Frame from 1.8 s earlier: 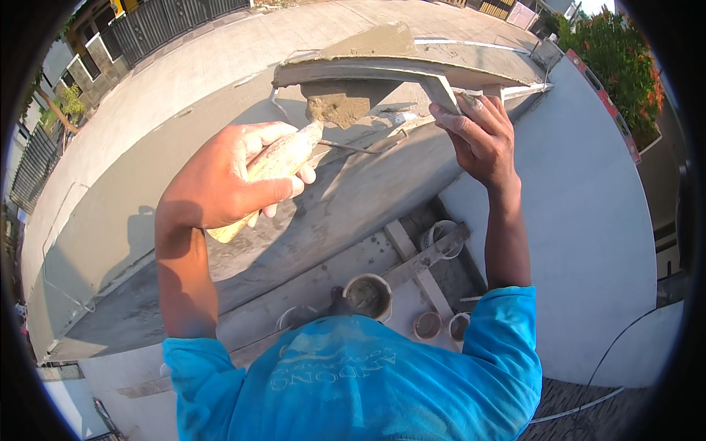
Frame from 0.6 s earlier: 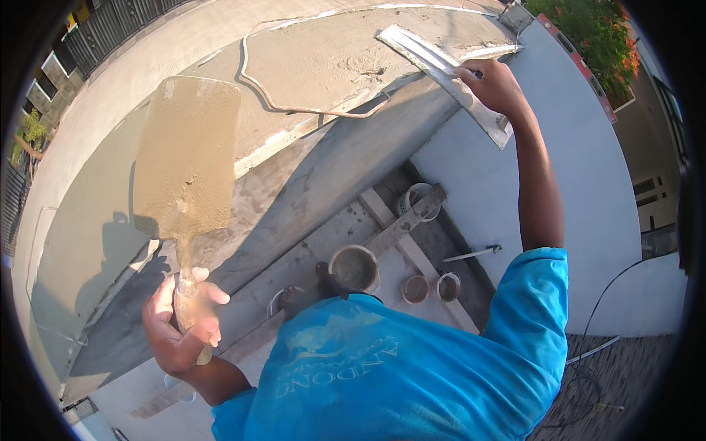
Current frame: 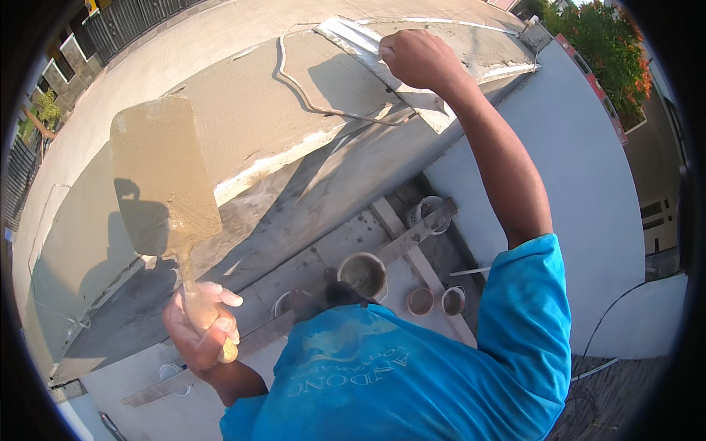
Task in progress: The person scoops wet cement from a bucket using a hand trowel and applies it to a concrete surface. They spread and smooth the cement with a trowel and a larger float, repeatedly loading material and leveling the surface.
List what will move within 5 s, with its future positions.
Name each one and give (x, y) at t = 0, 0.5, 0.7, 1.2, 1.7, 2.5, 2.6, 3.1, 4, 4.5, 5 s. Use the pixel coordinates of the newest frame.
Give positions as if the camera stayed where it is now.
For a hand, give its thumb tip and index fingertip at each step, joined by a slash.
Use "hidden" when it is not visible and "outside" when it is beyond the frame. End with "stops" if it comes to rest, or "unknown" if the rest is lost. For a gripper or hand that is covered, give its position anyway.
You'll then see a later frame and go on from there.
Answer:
wooden-handled cement trowel: (174, 215) (165, 238) (232, 222) (428, 192) (442, 255) (409, 299) (400, 298) (397, 287) (449, 246) (457, 241) (441, 252)
long rectangular plastering float: (386, 68) (471, 58) (531, 77) (435, 236) (419, 250) (307, 266) (299, 262) (288, 269) (341, 255) (353, 249) (350, 240)
bucket of wet cement: (362, 277) (362, 277) (362, 277) (362, 277) (362, 277) (362, 277) (362, 277) (366, 267) (421, 231) (425, 226) (428, 230)
left hand: (219, 326)/(213, 291) (249, 312)/(239, 300) (285, 305)/(273, 289) (443, 235)/(425, 226) (409, 266)/(404, 261) (309, 277)/(307, 277) (302, 282)/(299, 281) (290, 289)/(282, 291) (354, 290)/(344, 289) (369, 284)/(360, 283) (371, 273)/(365, 270)
right hand: (392, 49)/(397, 56) (468, 46)/(469, 49) (489, 66)/(489, 67) (463, 237)/(436, 230) (413, 275)/(404, 269) (383, 309)/(388, 311) (378, 305)/(384, 308) (376, 280)/(382, 284) (425, 249)/(427, 251) (435, 242)/(439, 246) (435, 270)/(438, 275)

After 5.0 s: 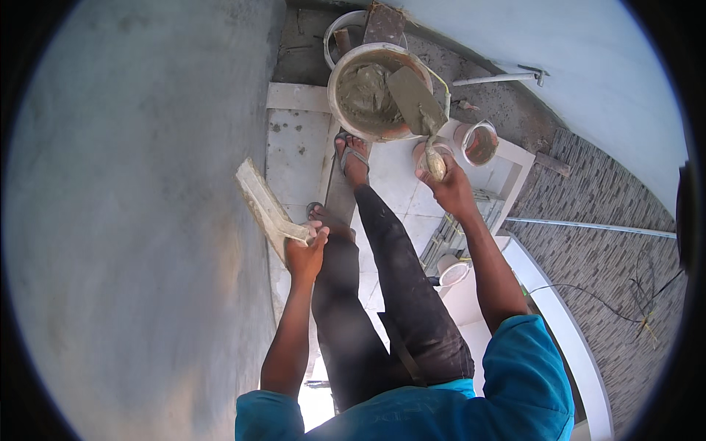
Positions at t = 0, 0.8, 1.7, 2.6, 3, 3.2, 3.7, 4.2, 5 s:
wooden-handled cement trowel: (424, 118) (398, 93) (418, 124) (410, 139) (376, 138) (375, 134) (370, 119) (414, 128) hidden
long rectangular plastering float: (270, 212) (303, 99) (344, 102) (351, 117) (323, 98) (318, 95) (298, 93) (307, 148) (283, 268)
bucket of wet cement: (379, 92) (384, 98) (400, 111) (399, 118) (390, 122) (387, 121) (374, 114) (367, 108) (367, 108)
left hand: (326, 231)/(317, 231) (344, 114)/(337, 110) (360, 126)/(361, 120) (368, 136)/(368, 127) (351, 125)/(354, 113) (349, 122)/(351, 108) (339, 121)/(331, 119) (339, 145)/(332, 146) (306, 304)/(281, 275)
right hand: (423, 163)/(435, 158) (412, 102)/(405, 97) (420, 140)/(423, 125) (408, 145)/(417, 138) (383, 150)/(379, 156) (383, 147)/(380, 155) (387, 138)/(384, 149) (433, 160)/(424, 158) unknown

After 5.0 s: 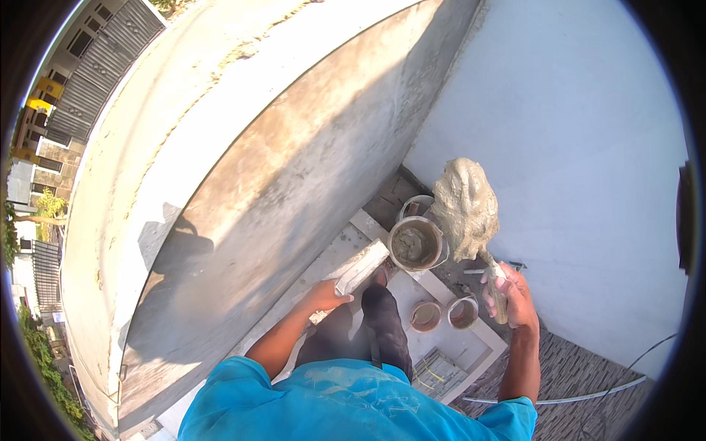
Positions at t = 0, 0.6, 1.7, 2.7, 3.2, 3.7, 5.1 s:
wooden-handled cement trowel: (474, 229) (125, 74) (200, 52) (149, 6) hidden (135, 14) hidden
long rectangular plastering float: (351, 278) (313, 293) (109, 313) hidden hidden hidden outside
left hand: (352, 299)/(340, 285) (322, 332)/(313, 312) (149, 355)/(162, 299) unknown
right hand: (498, 277)/(486, 282) (206, 80)/(212, 33) (555, 29)/(334, 135) (260, 183)/(225, 76) unknown

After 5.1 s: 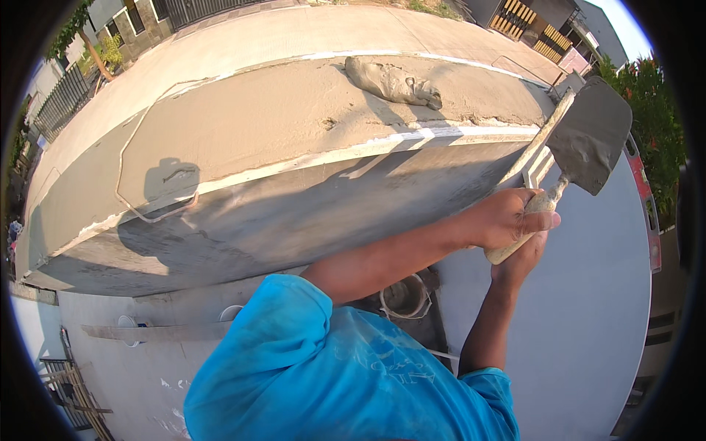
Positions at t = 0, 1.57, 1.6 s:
wooden-handled cement trowel: (574, 163) (303, 252) (304, 253)
long rectangular plastering float: (541, 149) (483, 112) (487, 113)
left hand: (556, 219)/(545, 215) (282, 293)/(276, 286) (283, 294)/(277, 287)
right hand: (540, 211)/(538, 193) (487, 96)/(492, 101) (493, 97)/(498, 103)

